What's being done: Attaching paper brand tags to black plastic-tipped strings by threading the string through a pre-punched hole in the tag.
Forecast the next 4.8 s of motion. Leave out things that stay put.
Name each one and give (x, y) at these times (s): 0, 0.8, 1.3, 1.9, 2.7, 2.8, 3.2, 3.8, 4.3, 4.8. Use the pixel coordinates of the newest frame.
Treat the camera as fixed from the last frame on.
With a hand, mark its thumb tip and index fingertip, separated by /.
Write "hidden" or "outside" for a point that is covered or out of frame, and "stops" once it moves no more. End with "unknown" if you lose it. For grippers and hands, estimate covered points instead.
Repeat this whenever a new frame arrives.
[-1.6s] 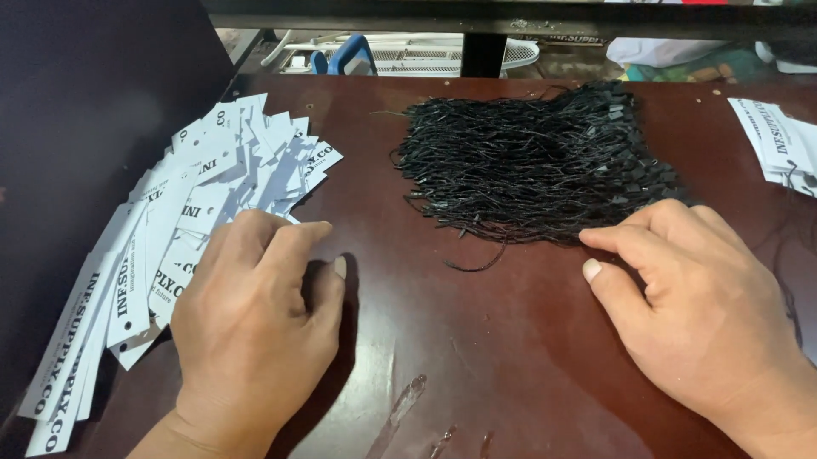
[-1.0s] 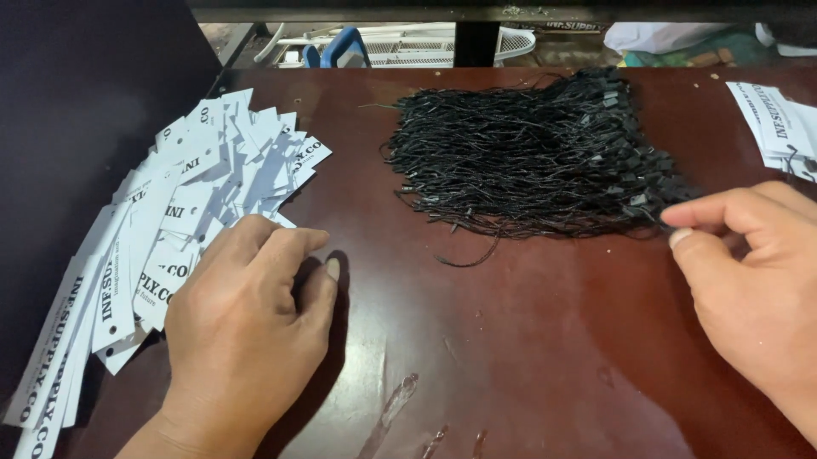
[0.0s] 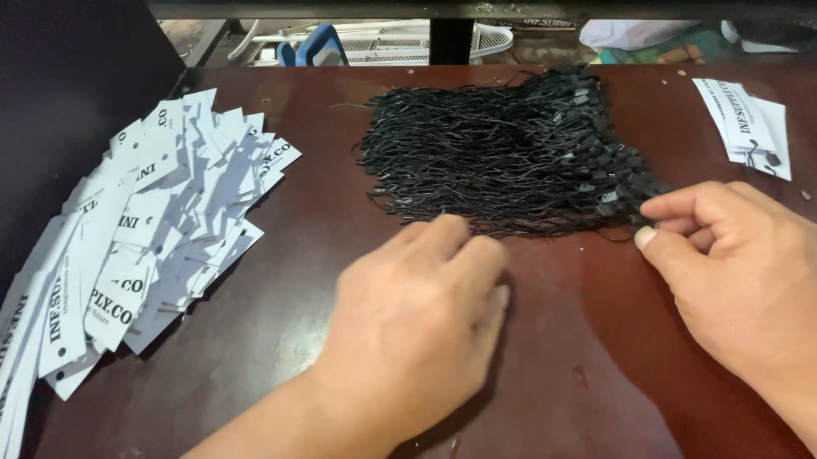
black string with plastic tip: hidden hidden hidden (671, 204) (671, 184) (666, 184) (623, 192) (583, 258) (526, 273) (578, 301)
left hand: (497, 282)/(473, 295) (526, 272)/(509, 285) (574, 255)/(578, 222) (569, 224)/(594, 228) (581, 166)/(578, 174) (564, 158)/(564, 169) (508, 163)/(515, 175) (489, 236)/(481, 251) (435, 257)/(420, 247) (287, 211)/(293, 195)
right hand: (651, 229)/(648, 211) (682, 212)/(680, 225) (665, 238)/(656, 220) (712, 216)/(716, 204) (758, 210)/(755, 196) (757, 209)/(751, 196) (736, 218)/(741, 196) (675, 241)/(660, 216) (435, 298)/(421, 264) (406, 291)/(404, 302)

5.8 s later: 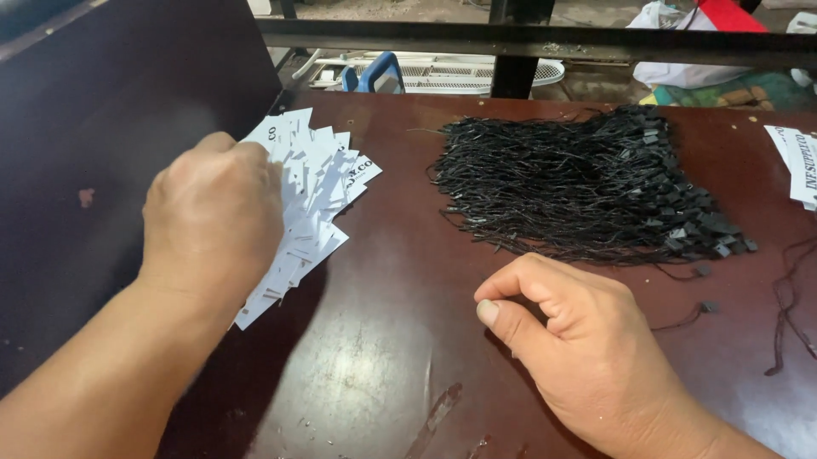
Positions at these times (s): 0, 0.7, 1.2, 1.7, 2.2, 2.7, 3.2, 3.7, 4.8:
black string with plastic tip: (664, 328) (672, 322) (677, 321) (701, 314) (707, 307) (713, 301) (750, 337) (581, 271) (592, 263)
white paper brand tag: hidden hidden (409, 152) (483, 252) (509, 329) (536, 354) (559, 357) (566, 366) (660, 339)
left hand: (262, 171)/(246, 203) (288, 152)/(299, 174) (381, 148)/(374, 187) (462, 255)/(474, 259) (514, 279)/(535, 269) (546, 297)/(565, 285) (564, 305)/(582, 284) (550, 277)/(561, 289) (512, 251)/(513, 274)
right hand: (488, 306)/(487, 314) (501, 296)/(491, 304) (504, 298)/(498, 307) (523, 282)/(513, 279) (548, 278)/(536, 267) (565, 279)/(556, 283) (590, 268)/(593, 276) (575, 273)/(575, 281) (671, 300)/(651, 284)

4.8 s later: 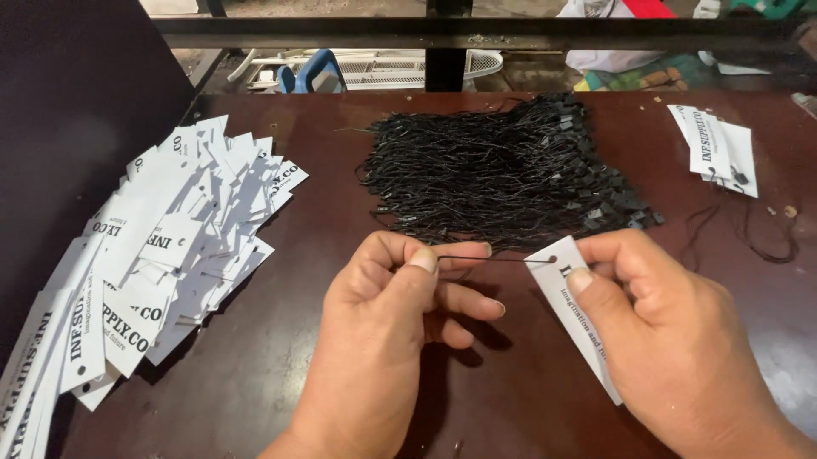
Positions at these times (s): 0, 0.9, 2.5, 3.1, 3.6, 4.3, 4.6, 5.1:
black string with plastic tip: (492, 259) (544, 271) (748, 243) (741, 239) (750, 236) stops
white paper brand tag: (581, 319) (704, 279) (790, 127) (730, 149) (740, 147) stops
left hand: (428, 250)/(431, 274) (465, 266)/(464, 270) (705, 323)/(724, 313) (815, 445)/outside (714, 402)/(752, 367) (353, 267)/(369, 254) (352, 266)/(368, 255) (366, 264)/(378, 253)
right hand: (586, 281)/(570, 266) (695, 228)/(688, 195) (796, 159)/outside (743, 160)/(740, 146) (774, 170)/(783, 149) (766, 177)/(769, 156) (764, 178)/(765, 156) (780, 189)/(784, 164)

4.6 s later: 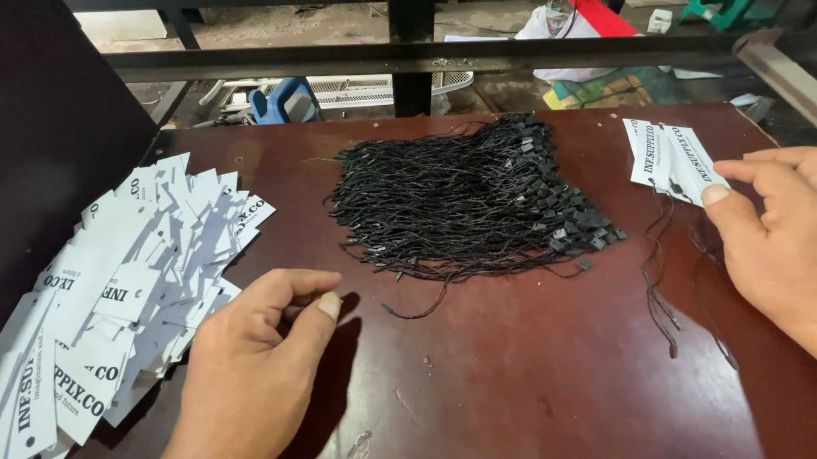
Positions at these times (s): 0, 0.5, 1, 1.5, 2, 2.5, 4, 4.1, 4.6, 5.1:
black string with plastic tip: hidden hidden hidden hidden hidden hidden (577, 300) (571, 301) (589, 302) (623, 275)
left hand: (323, 305)/(341, 291) (338, 302)/(351, 287) (327, 306)/(343, 292) (306, 293)/(324, 274) (161, 280)/(124, 250) (308, 322)/(313, 297) (549, 337)/(574, 273) (557, 322)/(565, 292) (566, 339)/(589, 290) (547, 310)/(538, 322)
right hand: (720, 190)/(719, 168) (735, 199)/(737, 176) (719, 197)/(714, 166) (528, 294)/(511, 268) (535, 302)/(518, 279) (636, 242)/(630, 215) (580, 316)/(577, 294) (576, 311)/(576, 309) (587, 309)/(608, 298) (716, 237)/(720, 220)

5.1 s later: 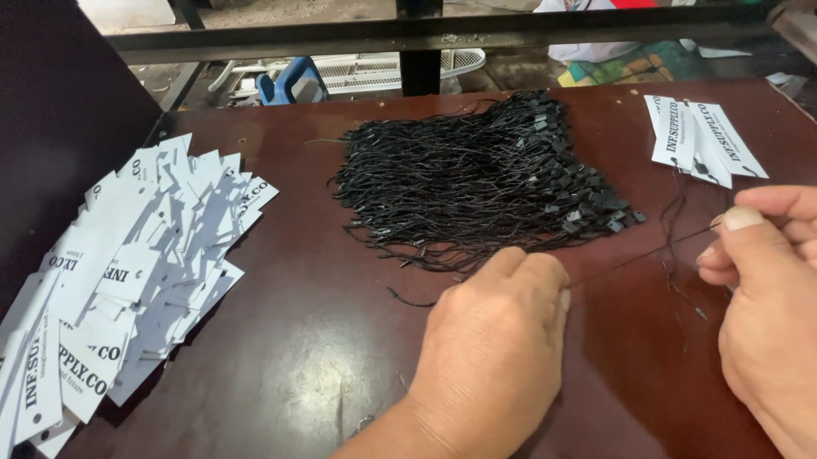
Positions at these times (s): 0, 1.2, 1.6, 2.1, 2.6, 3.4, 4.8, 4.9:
black string with plastic tip: (641, 256) (522, 316) (570, 318) (564, 322) (573, 323) (585, 314) stops
white paper brand tag: (97, 249) (97, 249) (97, 249) (97, 249) (85, 240) (403, 370) (468, 373) (419, 383)
left hand: (558, 292)/(548, 304) (419, 291)/(429, 287) (378, 314)/(373, 218) (217, 265)/(208, 238) (56, 251)/(60, 275) (400, 353)/(424, 293) (418, 290)/(407, 231) (412, 287)/(401, 230)
right hand: (744, 216)/(750, 198) (636, 247)/(613, 222) (390, 329)/(371, 313) (401, 317)/(404, 323) (400, 314)/(404, 325) (423, 279)/(429, 284) (429, 292)/(430, 306) (425, 297)/(424, 309)

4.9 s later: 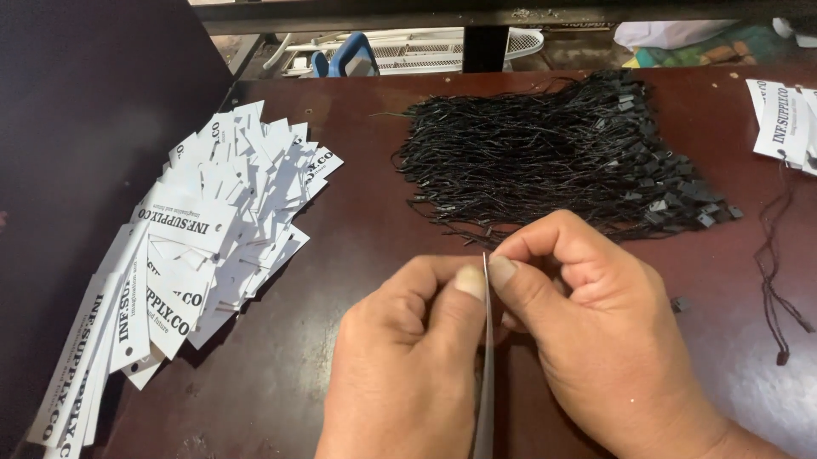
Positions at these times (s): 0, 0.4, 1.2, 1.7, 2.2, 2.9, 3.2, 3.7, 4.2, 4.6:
black string with plastic tip: (677, 305) (676, 305) (678, 307) (678, 308) (675, 308) (677, 308) (684, 309) (675, 311) (671, 311) (494, 189)
white paper brand tag: (488, 363) (467, 351) (510, 357) (502, 345) (461, 272) (482, 364) (535, 357) (508, 326) (508, 266) (620, 236)
left hand: (493, 264)/(480, 207) (494, 238)/(485, 198) (478, 233)/(476, 235) (450, 263)/(450, 286) (472, 272)/(463, 269) (472, 267)/(478, 286) (456, 258)/(450, 279) (465, 250)/(459, 262) (471, 223)/(471, 243) (398, 200)/(405, 216)
right hand: (493, 279)/(490, 291) (491, 288)/(485, 292) (501, 295)/(483, 283) (491, 295)/(464, 272) (481, 283)/(457, 266) (481, 274)/(483, 281) (531, 244)/(477, 266) (482, 267)/(470, 245) (507, 267)/(485, 201) (613, 223)/(603, 191)

